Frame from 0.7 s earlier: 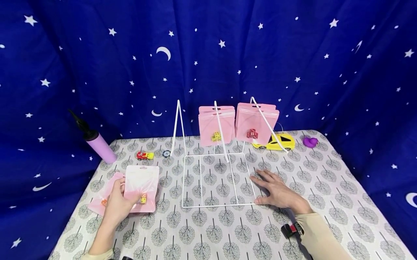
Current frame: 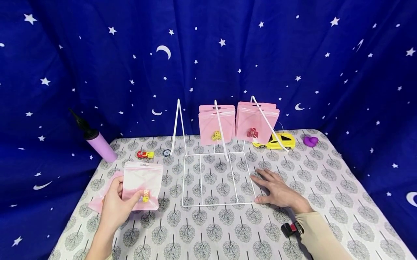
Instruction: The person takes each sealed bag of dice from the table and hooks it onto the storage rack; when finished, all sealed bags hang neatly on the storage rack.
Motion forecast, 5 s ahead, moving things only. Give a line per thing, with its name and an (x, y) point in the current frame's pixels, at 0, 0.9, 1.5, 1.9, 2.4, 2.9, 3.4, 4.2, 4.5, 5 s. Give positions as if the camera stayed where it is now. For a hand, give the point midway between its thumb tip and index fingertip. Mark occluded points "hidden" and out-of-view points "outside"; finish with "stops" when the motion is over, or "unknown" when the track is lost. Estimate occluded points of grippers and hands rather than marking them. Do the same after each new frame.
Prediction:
pink sealed bag with multicolored dice: (142, 186) (153, 193) (162, 193) (168, 189) (170, 184) (172, 181) (175, 179) (177, 162) (178, 157) (177, 151)
left hand: (144, 185) (153, 191) (162, 191) (167, 187) (169, 182) (170, 180) (172, 177) (176, 161) (177, 156) (177, 150)

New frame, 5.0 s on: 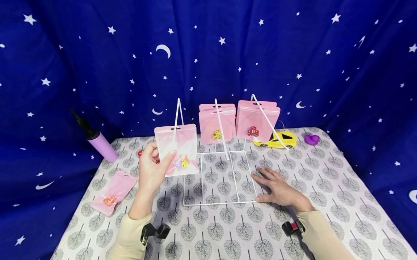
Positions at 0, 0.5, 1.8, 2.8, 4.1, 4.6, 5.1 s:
pink sealed bag with multicolored dice: (177, 150) (178, 146) (178, 136) (177, 129) (179, 122) stops
left hand: (177, 149) (178, 145) (179, 135) (179, 127) (182, 122) (181, 123) (174, 131)

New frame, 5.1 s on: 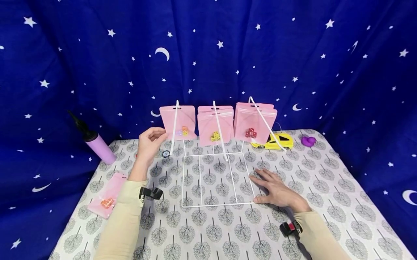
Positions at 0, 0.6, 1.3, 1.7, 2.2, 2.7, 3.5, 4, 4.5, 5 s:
pink sealed bag with orange dice: (110, 195) (110, 195) (110, 195) (110, 195) (110, 195) (112, 195) (114, 196) (111, 196) (113, 194) (130, 193)
left hand: (172, 133) (163, 144) (149, 158) (144, 163) (128, 176) (119, 186) (113, 191) (112, 193) (119, 192) (136, 190)

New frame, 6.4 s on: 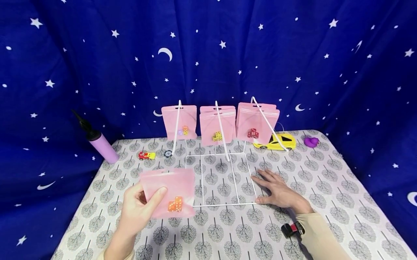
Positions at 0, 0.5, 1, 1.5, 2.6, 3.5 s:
pink sealed bag with orange dice: (168, 193) (172, 183) (174, 181) (176, 178) (178, 150) (179, 136)
left hand: (172, 187) (174, 175) (177, 173) (178, 173) (181, 147) (181, 132)

